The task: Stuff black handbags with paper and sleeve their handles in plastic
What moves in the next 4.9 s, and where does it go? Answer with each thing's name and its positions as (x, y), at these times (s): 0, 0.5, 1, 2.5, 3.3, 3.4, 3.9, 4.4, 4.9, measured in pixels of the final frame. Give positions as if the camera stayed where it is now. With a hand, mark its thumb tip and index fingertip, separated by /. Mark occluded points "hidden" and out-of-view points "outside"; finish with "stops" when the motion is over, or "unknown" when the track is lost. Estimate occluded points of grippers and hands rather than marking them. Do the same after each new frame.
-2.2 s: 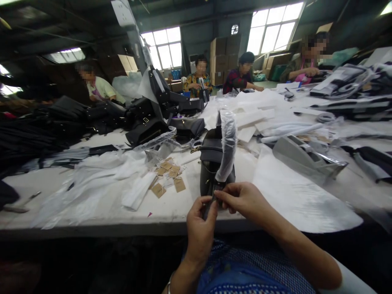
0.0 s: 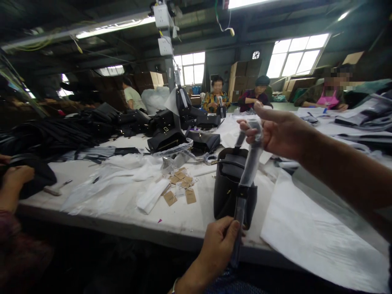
black handbag with wrapped handle: (235, 188) (242, 186) (242, 192) (245, 188) (247, 192) (248, 191) (245, 191) (245, 191) (245, 184)
clear plastic strap sleeve: hidden hidden hidden (208, 245) (215, 248) (216, 251) (217, 258) (227, 259) (231, 229)
left hand: (237, 219)/(243, 230) (213, 211)/(203, 190) (220, 217)/(221, 206) (213, 230)/(212, 230) (223, 254)/(221, 250) (223, 258)/(221, 252) (225, 262)/(222, 254) (229, 231)/(232, 232) (233, 197)/(233, 197)
right hand: (252, 109)/(236, 123) (254, 97)/(249, 111) unknown

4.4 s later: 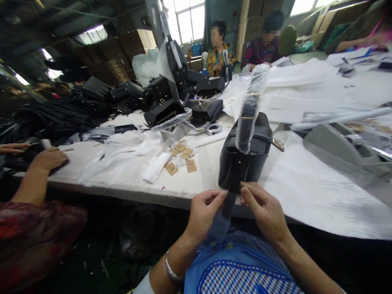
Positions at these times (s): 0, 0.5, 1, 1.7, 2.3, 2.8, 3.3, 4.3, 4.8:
black handbag with wrapped handle: (245, 155) (246, 148) (241, 148) (241, 152) (242, 149) (244, 150) (244, 146) (244, 153) (243, 152)
clear plastic strap sleeve: (223, 216) (228, 192) (225, 183) (228, 179) (228, 199) (227, 185) (228, 186) (226, 183) (225, 182)
left hand: (226, 193)/(229, 194) (231, 162)/(232, 162) (230, 179)/(230, 177) (225, 190)/(232, 179) (219, 182)/(226, 187) (238, 190)/(237, 195) (237, 189)/(239, 196) (232, 188)/(230, 189) (230, 190)/(229, 190)
right hand: (239, 190)/(235, 190) (236, 171)/(232, 173) (230, 170)/(230, 175) (233, 170)/(233, 184) (231, 172)/(232, 184) (245, 173)/(243, 182) (234, 173)/(233, 183) outside outside

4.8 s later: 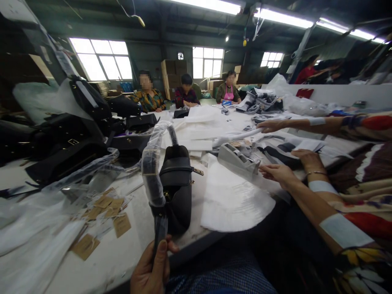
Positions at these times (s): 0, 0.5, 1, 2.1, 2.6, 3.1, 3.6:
black handbag with wrapped handle: (173, 188) (174, 191) (173, 183) (169, 181) (165, 187) (159, 192) (159, 194)
clear plastic strap sleeve: (160, 233) (165, 229) (162, 236) (170, 238) (167, 233) (167, 233) (170, 235)
left hand: (165, 243)/(169, 240) (166, 240)/(174, 240) (165, 241)/(173, 254) (165, 240)/(175, 254) (160, 243)/(170, 256) (157, 247)/(168, 259) (157, 254)/(169, 266)
right hand: (258, 167)/(262, 168) (212, 206)/(208, 200) (164, 227)/(167, 190) (169, 224)/(170, 188) (168, 225)/(168, 188) (165, 227)/(168, 188) (157, 232)/(168, 190)

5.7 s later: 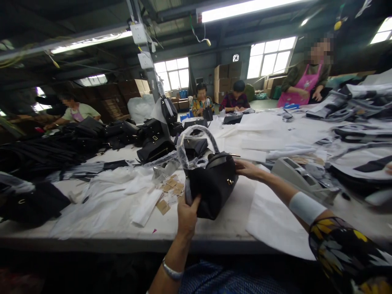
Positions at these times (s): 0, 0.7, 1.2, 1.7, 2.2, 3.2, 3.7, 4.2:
black handbag with wrapped handle: (212, 184) (219, 203) (222, 206) (220, 207) (219, 209) (218, 202) (218, 202) hidden
white paper sheet: hidden hidden hidden hidden hidden (255, 141) (251, 144) (239, 139)
left hand: (199, 193)/(194, 187) (202, 201)/(200, 185) (209, 220)/(223, 213) (220, 233)/(226, 215) (222, 231)/(227, 213) unknown

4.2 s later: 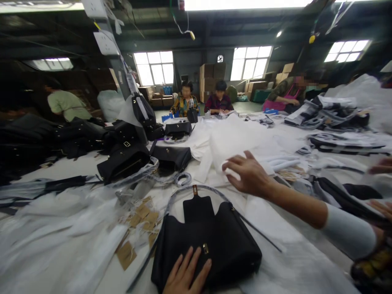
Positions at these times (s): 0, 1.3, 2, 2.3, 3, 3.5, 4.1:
white paper sheet: (228, 159) (205, 246) (203, 244) (205, 241) stops
right hand: (230, 173)/(224, 171) (214, 259)/(205, 244) (213, 260)/(199, 241) (212, 253)/(199, 238) (214, 256)/(200, 244) (216, 255)/(205, 246) (217, 256)/(206, 251)

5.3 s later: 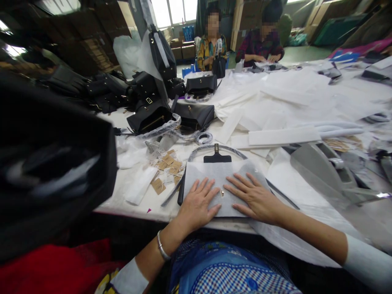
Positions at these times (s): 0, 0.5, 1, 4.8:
black handbag with wrapped handle: (220, 185) (220, 185) (220, 185) (231, 190)
white paper sheet: (223, 189) (223, 185) (223, 182) (233, 192)
left hand: (220, 206)/(220, 190) (220, 210)/(219, 190) (212, 191)/(214, 184) (228, 206)/(227, 185)

